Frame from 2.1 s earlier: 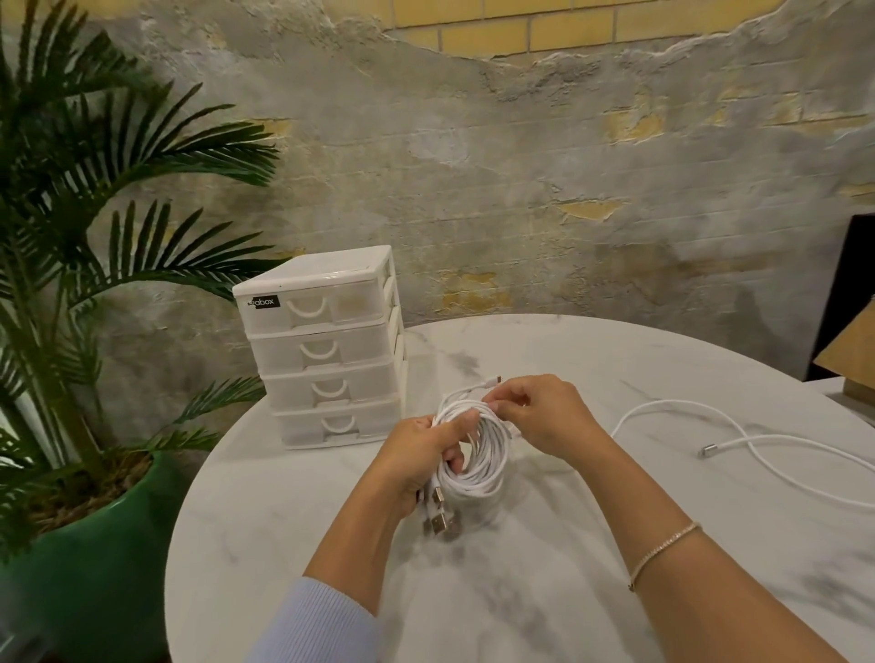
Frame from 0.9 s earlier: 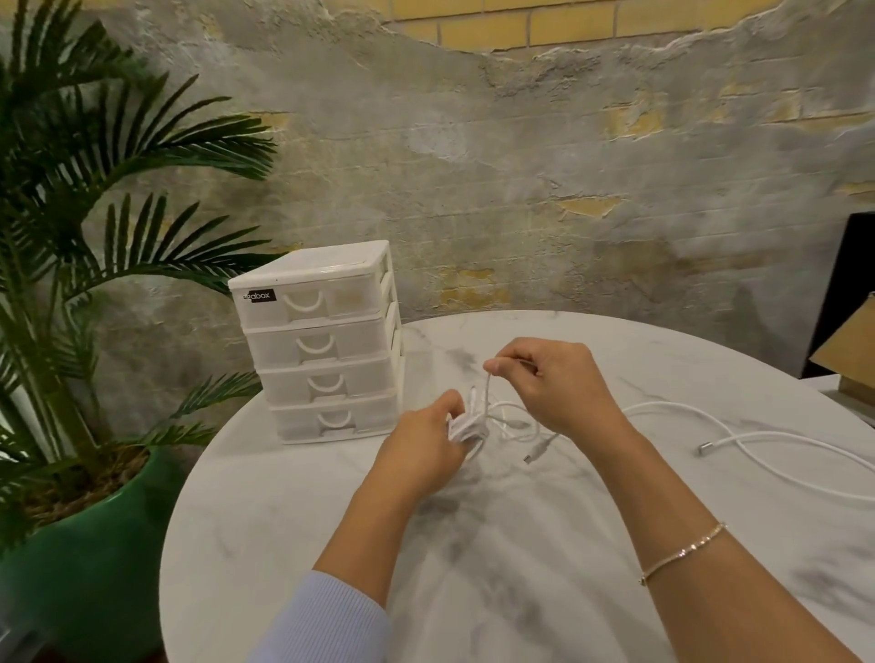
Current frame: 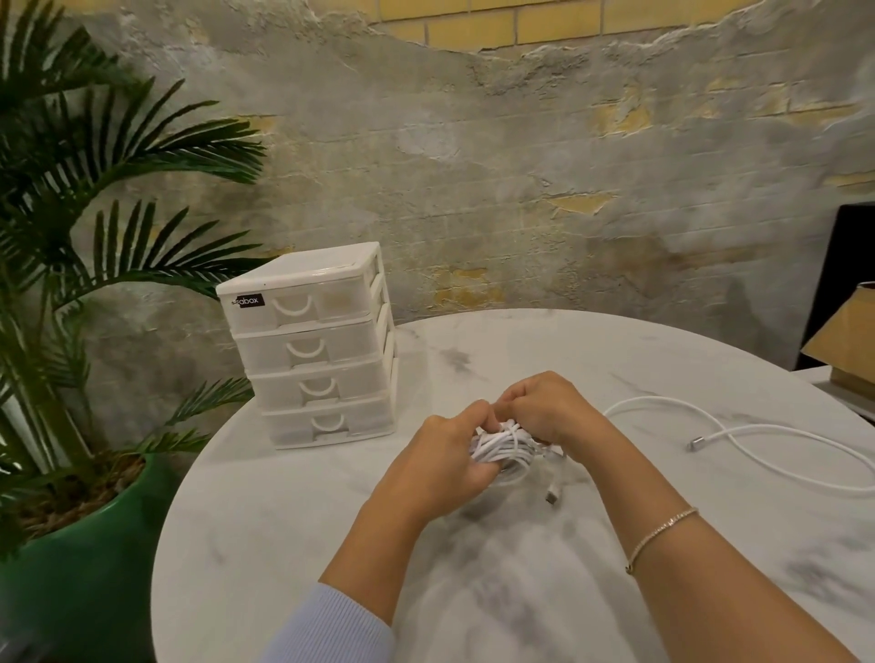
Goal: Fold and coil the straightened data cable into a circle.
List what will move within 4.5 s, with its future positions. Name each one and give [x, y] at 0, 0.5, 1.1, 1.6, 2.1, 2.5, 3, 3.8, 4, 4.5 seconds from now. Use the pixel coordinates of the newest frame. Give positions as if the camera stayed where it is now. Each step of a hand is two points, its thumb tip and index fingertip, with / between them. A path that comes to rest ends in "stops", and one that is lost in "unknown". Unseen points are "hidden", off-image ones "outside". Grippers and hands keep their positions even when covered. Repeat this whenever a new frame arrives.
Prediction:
coiled bundle of white data cables: [505, 448] [452, 428] [450, 425] [467, 455] [488, 488] [492, 474] [473, 449] [453, 439] [460, 441] [459, 424]
left hand: [503, 456]/[500, 438] [454, 412]/[458, 409] [451, 387]/[445, 379] [466, 407]/[475, 402] [496, 474]/[507, 447] [502, 461]/[492, 413] [479, 428]/[472, 412] [459, 394]/[465, 392] [455, 415]/[468, 407] [439, 404]/[454, 373]
right hand: [489, 412]/[491, 421] [457, 402]/[463, 408] [456, 415]/[472, 440] [502, 337]/[512, 367] [491, 371]/[507, 396] [489, 434]/[494, 440] [521, 351]/[521, 352] [461, 438]/[468, 448] [469, 437]/[465, 443] [455, 412]/[454, 425]

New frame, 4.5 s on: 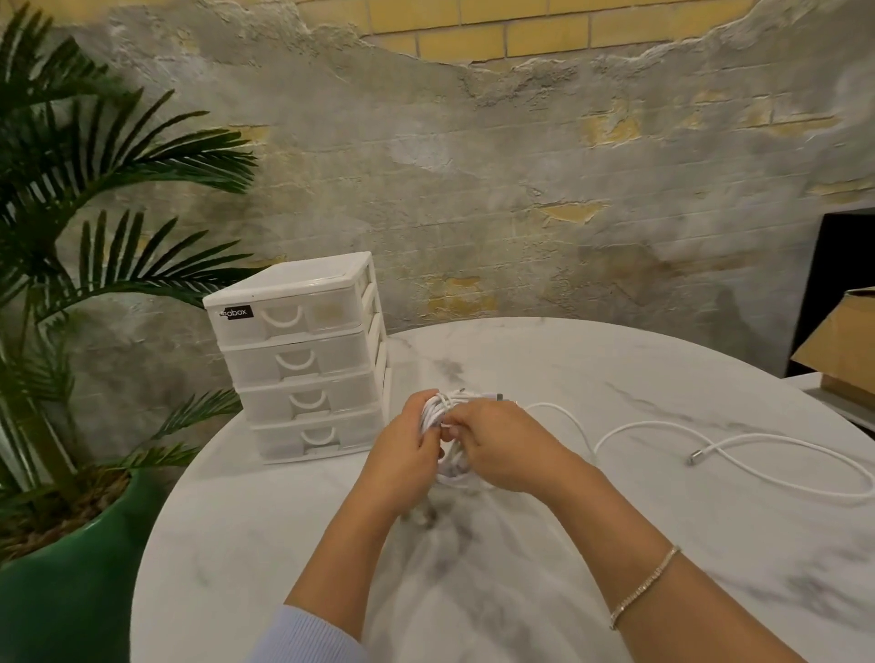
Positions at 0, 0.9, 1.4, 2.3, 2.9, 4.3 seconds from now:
coiled bundle of white data cables: [453, 437] [499, 480] [467, 457] [459, 444] [450, 430] [455, 436]
left hand: [432, 417]/[447, 385] [510, 459]/[500, 408] [474, 436]/[451, 425] [458, 425]/[437, 418] [451, 429]/[421, 398] [453, 433]/[461, 429]
right hand: [448, 424]/[447, 438] [475, 411]/[482, 424] [498, 371]/[471, 424] [480, 422]/[473, 395] [454, 411]/[473, 387] [452, 411]/[459, 404]

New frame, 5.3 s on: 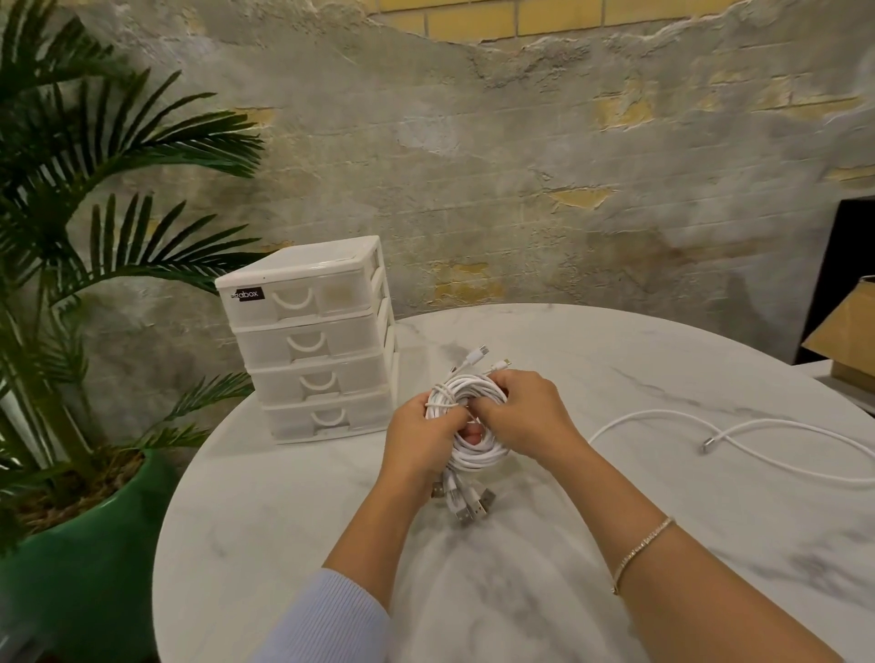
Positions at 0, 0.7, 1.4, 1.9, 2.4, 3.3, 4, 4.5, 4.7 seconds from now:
coiled bundle of white data cables: [468, 421] [473, 426] [469, 418] [464, 414] [469, 419] [457, 413] [435, 397] [411, 390] [416, 390]
left hand: [464, 421]/[471, 408] [462, 427]/[477, 411] [475, 395]/[460, 396] [476, 405]/[465, 401] [459, 390]/[461, 411] [427, 360]/[453, 402] [396, 355]/[416, 380] [383, 355]/[408, 365] [400, 358]/[418, 366]
right hand: [477, 397]/[470, 405] [468, 404]/[474, 413] [479, 399]/[478, 382] [463, 383]/[480, 402] [480, 375]/[529, 404] [470, 386]/[505, 416] [469, 403]/[463, 446] [479, 458]/[469, 464] [485, 459]/[480, 471]

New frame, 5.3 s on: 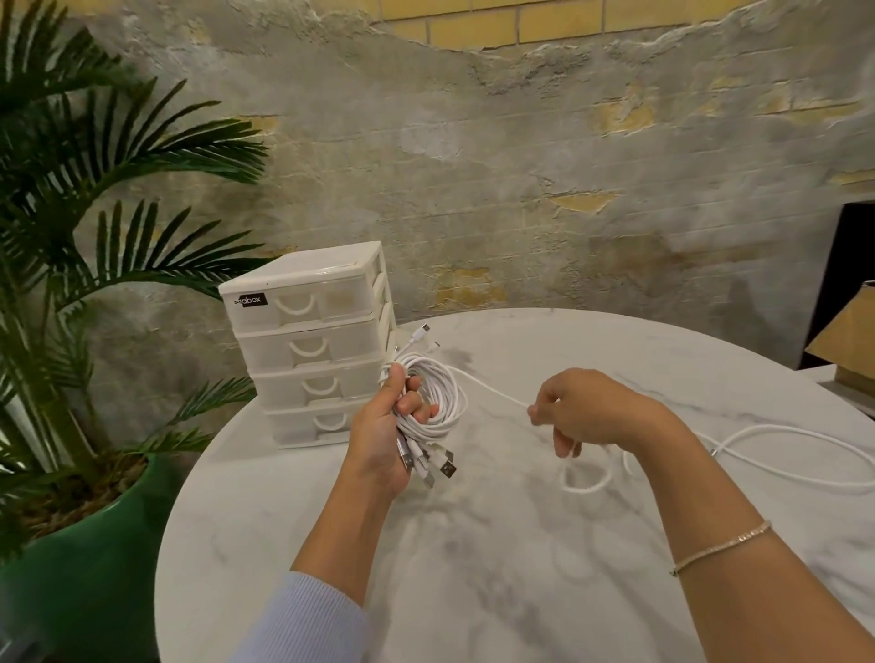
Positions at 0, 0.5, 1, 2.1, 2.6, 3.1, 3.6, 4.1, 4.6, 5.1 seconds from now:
coiled bundle of white data cables: [427, 399] [427, 397] [461, 403] [501, 446] [495, 440] [498, 449] [458, 419] [459, 411] [454, 413] [441, 415]
left hand: [396, 361]/[418, 382] [392, 358]/[415, 375] [462, 373]/[465, 401] [501, 448]/[516, 439] [489, 431]/[483, 427] [497, 429]/[503, 411] [449, 407]/[452, 396] [470, 392]/[474, 396] [462, 393]/[449, 386] [445, 392]/[435, 392]
right hand: [528, 408]/[534, 430] [496, 441]/[489, 439] [456, 437]/[468, 450] [527, 356]/[521, 371] [532, 392]/[531, 405] [539, 418]/[532, 431] [487, 357]/[497, 371] [470, 400]/[483, 420] [498, 418]/[497, 423] [549, 422]/[536, 418]

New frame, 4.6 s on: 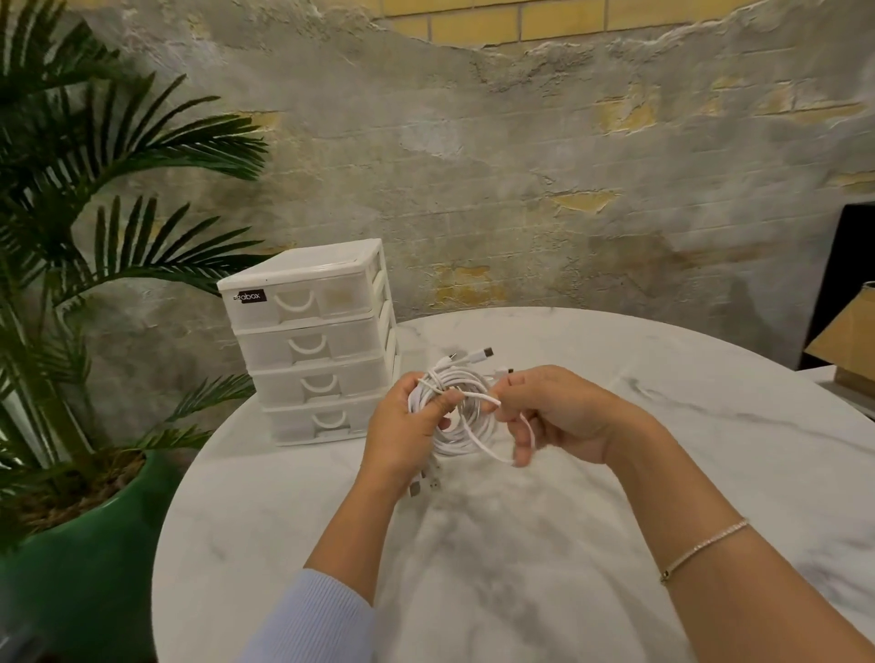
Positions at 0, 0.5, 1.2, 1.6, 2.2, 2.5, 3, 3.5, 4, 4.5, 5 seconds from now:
coiled bundle of white data cables: [454, 411] [441, 413] [443, 421] [434, 422] [428, 425] [434, 427] [455, 434] [479, 468] [490, 448] [470, 429] [452, 422]
left hand: [462, 391]/[449, 384] [444, 390]/[434, 390] [440, 397]/[432, 404] [433, 394]/[423, 402] [425, 394]/[412, 401] [429, 401]/[419, 408] [462, 415]/[443, 390] [489, 460]/[486, 425] [502, 438]/[479, 396] [478, 410]/[472, 383] [462, 400]/[434, 395]
right hand: [497, 416]/[496, 422] [549, 420]/[536, 416] [537, 387]/[535, 375] [500, 378]/[495, 393] [769, 336]/[751, 334] [675, 351]/[718, 319] [488, 389]/[481, 394] [483, 379]/[493, 369] [492, 404]/[491, 402] [499, 423]/[481, 438] [465, 425]/[462, 423]

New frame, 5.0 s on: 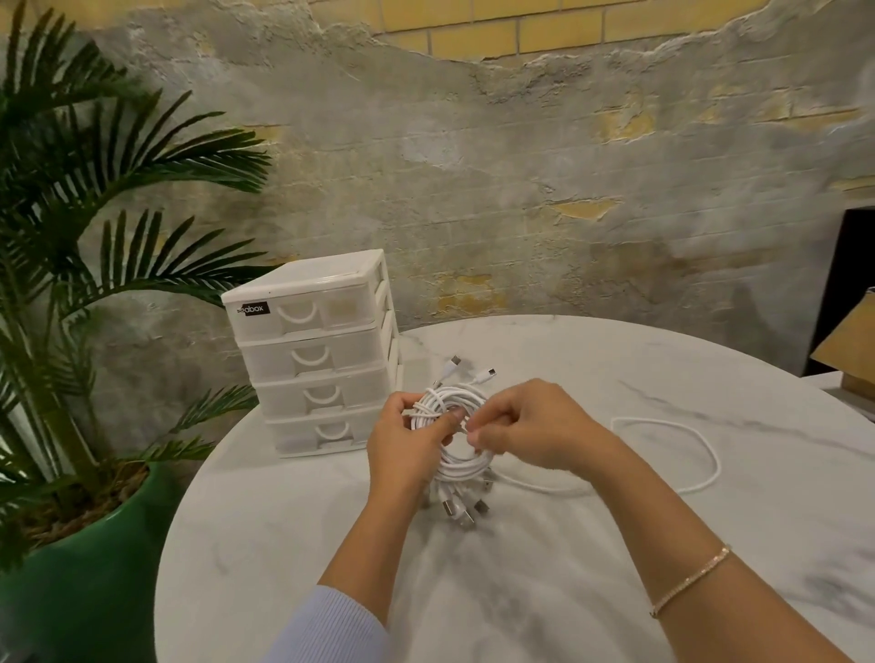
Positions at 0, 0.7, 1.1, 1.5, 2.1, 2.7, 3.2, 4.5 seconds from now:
coiled bundle of white data cables: [455, 433] [458, 425] [461, 433] [448, 425] [452, 428] [445, 432] [431, 431] [478, 460]
left hand: [466, 411]/[437, 406] [442, 381]/[479, 407] [452, 394]/[441, 400] [443, 393]/[423, 391] [445, 392]/[428, 396] [432, 395]/[414, 402] [421, 391]/[406, 401] [491, 442]/[486, 419]
right hand: [469, 436]/[465, 434] [460, 419]/[467, 428] [492, 427]/[490, 439] [489, 452]/[516, 453] [599, 450]/[615, 450] [479, 436]/[464, 421] [715, 348]/[716, 342] [502, 370]/[502, 386]

